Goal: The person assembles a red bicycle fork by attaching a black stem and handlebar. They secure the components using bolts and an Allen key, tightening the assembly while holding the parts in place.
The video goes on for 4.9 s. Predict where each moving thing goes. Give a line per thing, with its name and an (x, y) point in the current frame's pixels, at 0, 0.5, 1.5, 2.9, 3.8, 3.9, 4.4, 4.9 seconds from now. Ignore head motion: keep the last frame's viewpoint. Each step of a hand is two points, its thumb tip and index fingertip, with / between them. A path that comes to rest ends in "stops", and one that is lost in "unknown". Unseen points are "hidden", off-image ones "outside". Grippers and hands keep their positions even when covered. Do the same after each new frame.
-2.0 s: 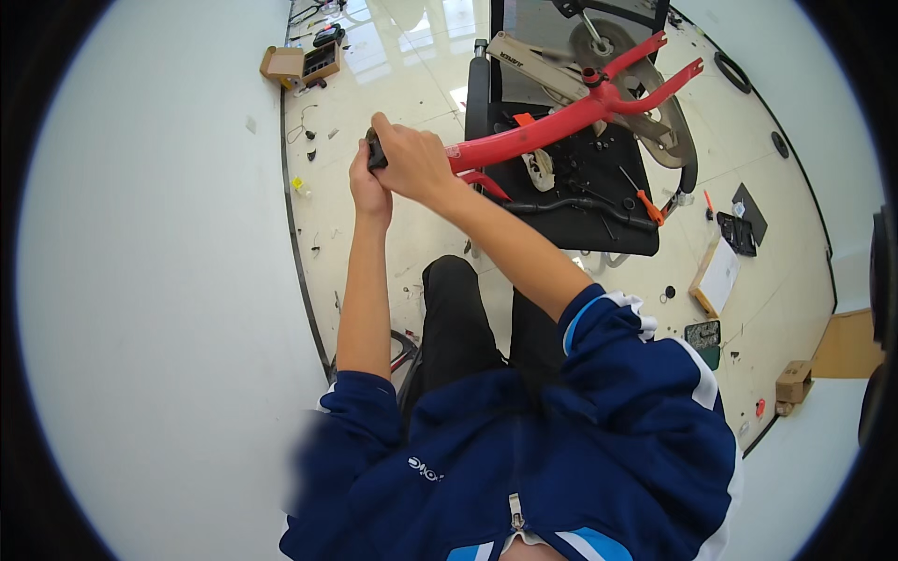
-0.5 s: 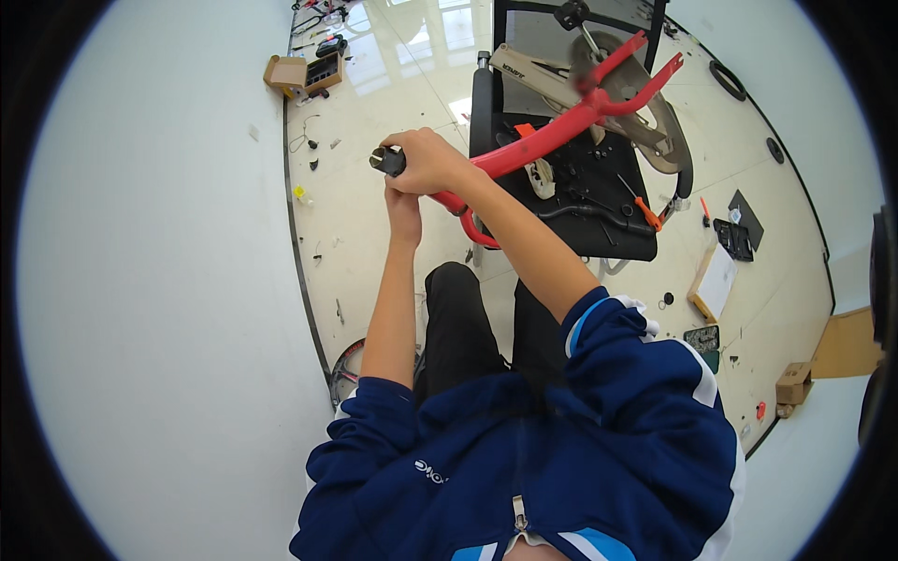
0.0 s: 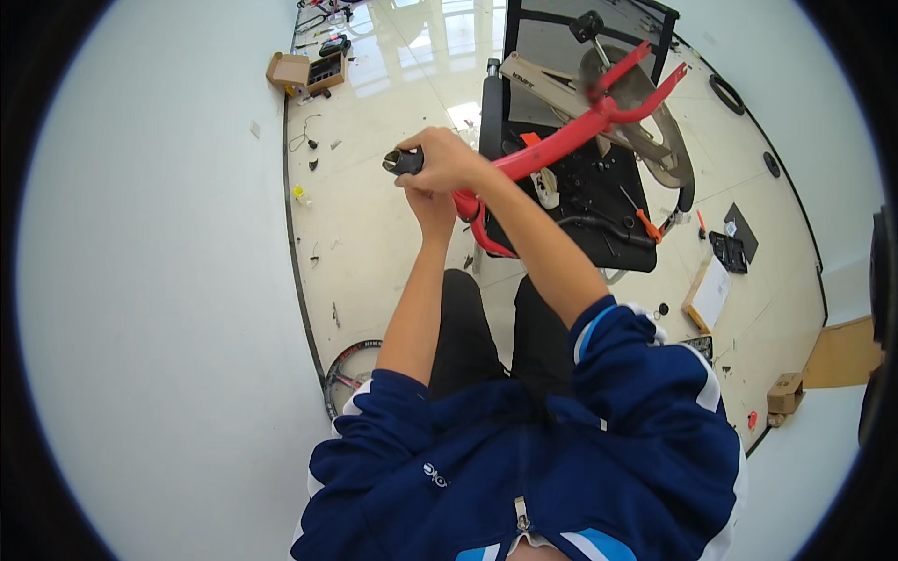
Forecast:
red bicycle frame: (554, 146) (536, 147) (560, 160) (559, 160) hidden hidden hidden (762, 320)
red bicycle fork: (470, 209) (464, 216) (482, 229) (468, 244) (232, 20) (274, 51) (316, 227) (340, 256)
black handlebar stem: (404, 161) (389, 141) (596, 185) hidden hidden hidden hidden hidden
left hand: (438, 168)/(426, 157) (424, 175)/(417, 178) (446, 201)/(433, 198) (487, 238)/(492, 259) (246, 38)/(245, 72) (280, 72)/(275, 91) (325, 243)/(324, 258) (348, 272)/(341, 286)
right hand: (402, 180)/(404, 163) (385, 165)/(377, 149) (581, 184)/(593, 157) (624, 148)/(654, 140) unknown

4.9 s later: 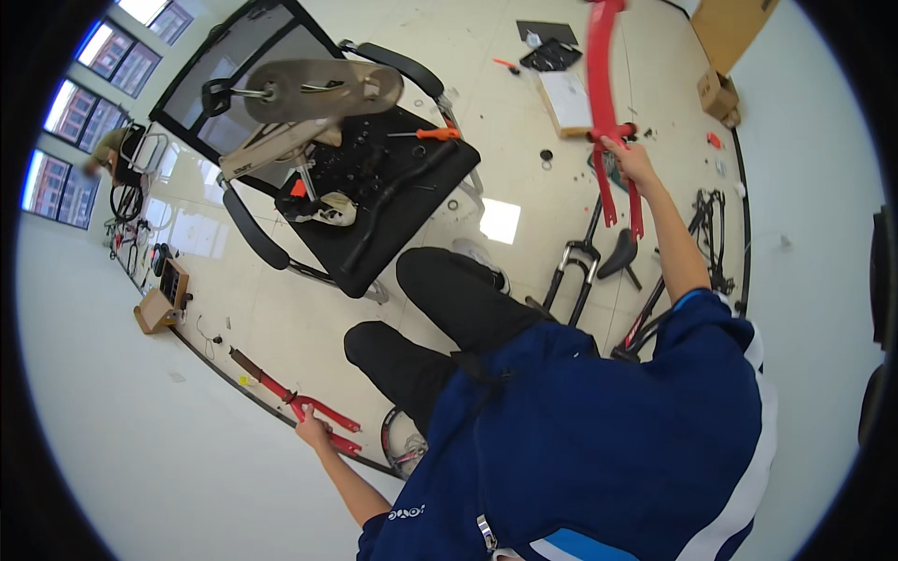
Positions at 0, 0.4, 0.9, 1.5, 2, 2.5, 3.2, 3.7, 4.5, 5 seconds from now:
red bicycle frame: (600, 91) (534, 187) (530, 205) (483, 105) (260, 184) (300, 181) stops
red bicycle fork: (292, 400) (313, 411) (329, 411) (315, 389) (332, 453) (343, 459) (278, 364) (392, 230) (356, 155) (355, 166)
left hand: (308, 403)/(314, 415) (329, 417)/(333, 429) (342, 415)/(347, 427) (334, 393)/(338, 407) (346, 449)/(358, 455) (357, 455)/(366, 460) (302, 366)/(312, 382) (366, 290)/(370, 291) (370, 432)/(380, 427) (334, 378)/(353, 366)
right hand: (603, 137)/(618, 158) (545, 225)/(551, 232) (555, 249)/(561, 254) (522, 157)/(536, 161) (323, 198)/(343, 173) (352, 192)/(365, 176) (380, 319)/(367, 288) (415, 245)/(423, 242) (382, 167)/(364, 146) (414, 170)/(370, 200)

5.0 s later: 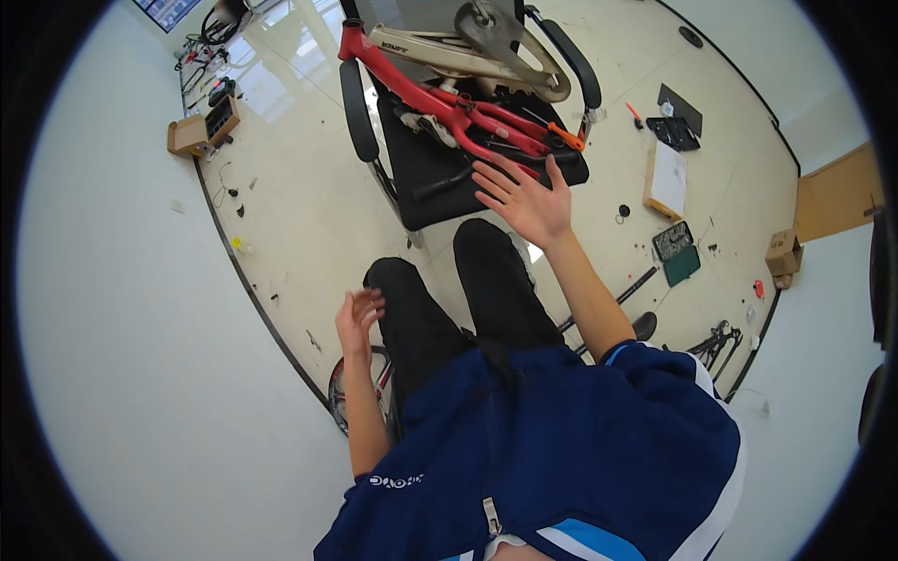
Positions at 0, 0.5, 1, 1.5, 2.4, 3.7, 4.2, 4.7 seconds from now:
left hand: (347, 292)/(370, 290) (425, 266)/(409, 234) (306, 268)/(331, 192) (403, 278)/(397, 265) (332, 321)/(335, 322) (316, 411)/(332, 400) (309, 434)/(322, 432) (352, 438)/(364, 439)
right hand: (549, 154)/(493, 153) (420, 238)/(384, 267) (396, 247)/(391, 235) (442, 145)/(410, 145) (568, 232)/(572, 225) (602, 306)/(600, 306) (651, 318)/(648, 319) (477, 144)/(494, 139)

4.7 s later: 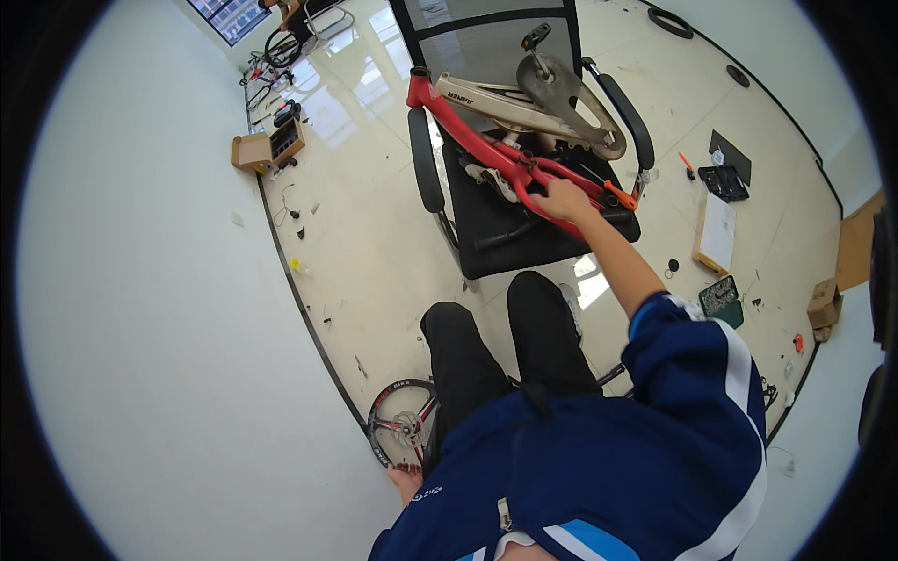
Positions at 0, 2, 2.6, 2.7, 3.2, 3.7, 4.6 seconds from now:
red bicycle frame: (484, 151) (367, 249) (405, 175) (401, 171) (431, 171) (422, 166) (478, 173)
red bicycle fork: (530, 163) (530, 163) (557, 176) (553, 177) (540, 169) (631, 157) (613, 184)
left hand: (385, 462)/(397, 465) (255, 198)/(278, 193) (374, 110)/(373, 133) (372, 107)/(369, 128) (405, 122)/(401, 127) (382, 122)/(364, 131) (507, 170)/(461, 139)
right hand: (535, 200)/(551, 194) (494, 242)/(497, 231) (559, 185)/(563, 167) (557, 186)/(560, 168) (539, 176)/(554, 171) (677, 181)/(678, 169) (666, 182)/(677, 178)

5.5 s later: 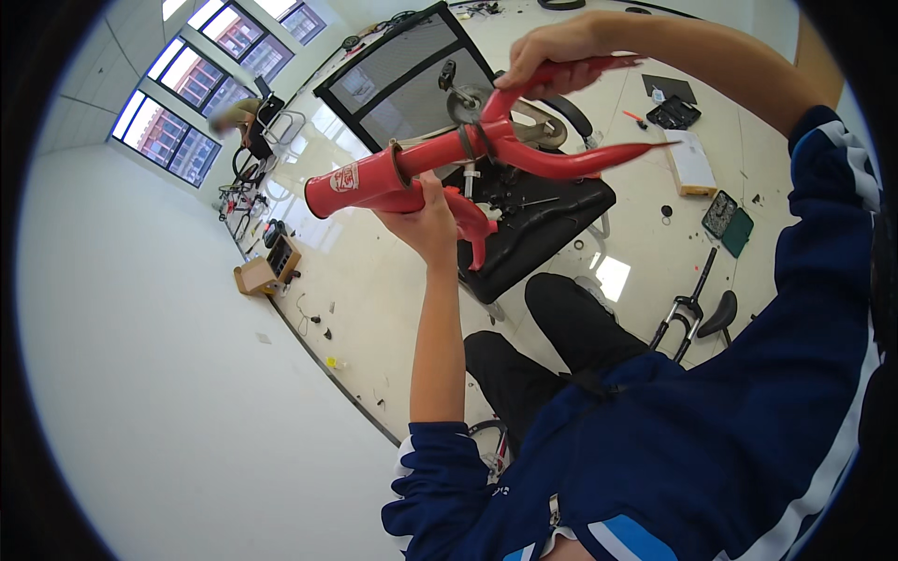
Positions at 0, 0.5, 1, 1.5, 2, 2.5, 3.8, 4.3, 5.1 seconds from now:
red bicycle frame: (449, 208) (434, 199) (432, 191) (455, 193) (446, 193) (427, 196) (437, 174) (438, 168) (429, 170)
red bicycle fork: (491, 139) (431, 115) (436, 102) (415, 123) (398, 125) (359, 135) (413, 101) (408, 92) (409, 104)
left hand: (422, 171)/(391, 171) (385, 156)/(358, 163) (389, 147)/(363, 157) (419, 147)/(386, 149) (411, 143)/(378, 148) (385, 148)/(359, 160) (404, 129)/(382, 100) (409, 118)/(375, 92) (403, 128)/(377, 101)
right hand: (497, 90)/(550, 92) (445, 76)/(443, 39) (496, 126)/(514, 103) (469, 143)/(500, 116) (456, 150)/(479, 120) (413, 159)/(428, 134) (470, 127)/(478, 103) (470, 107)/(459, 83) (448, 160)/(441, 144)

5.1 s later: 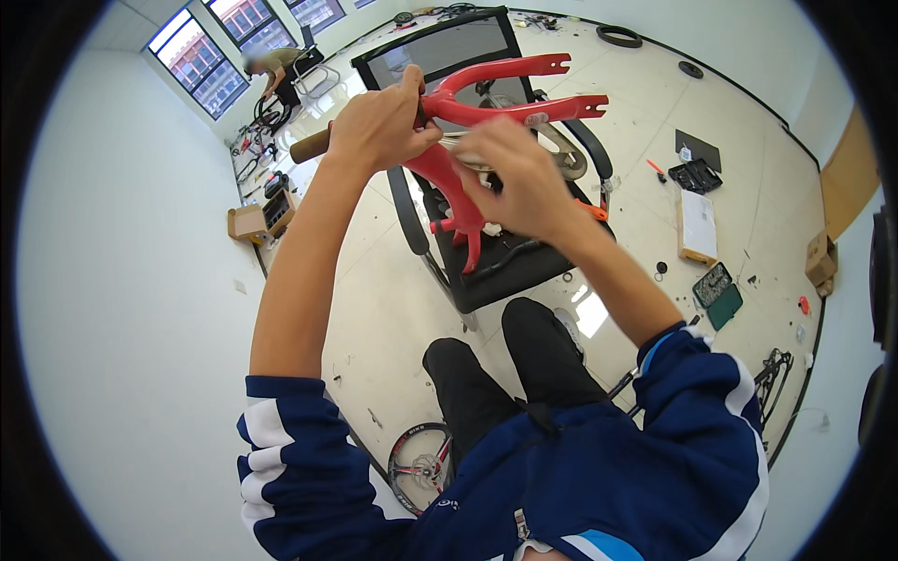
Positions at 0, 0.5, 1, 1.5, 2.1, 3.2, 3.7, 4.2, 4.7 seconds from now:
red bicycle frame: (442, 174) (442, 180) (434, 178) (434, 170) (443, 150) (440, 183) (422, 187) (401, 177) (409, 179)
red bicycle fork: (441, 105) (428, 109) (417, 107) (427, 101) (331, 130) (385, 90) (360, 97) (348, 128) (343, 139)
left hand: (428, 125)/(409, 91) (413, 125)/(395, 94) (408, 124)/(386, 90) (332, 167)/(321, 141) (338, 138)/(320, 131) (373, 204)/(354, 203) (378, 151)/(350, 122) (352, 168)/(320, 138) (353, 177)/(312, 148)
right hand: (463, 173)/(461, 155) (419, 114)/(416, 101) (407, 134)/(405, 107) (409, 119)/(390, 90) (429, 89)/(411, 69) (384, 188)/(357, 115) (372, 176)/(340, 122) (534, 216)/(534, 199) (525, 204)/(529, 197)

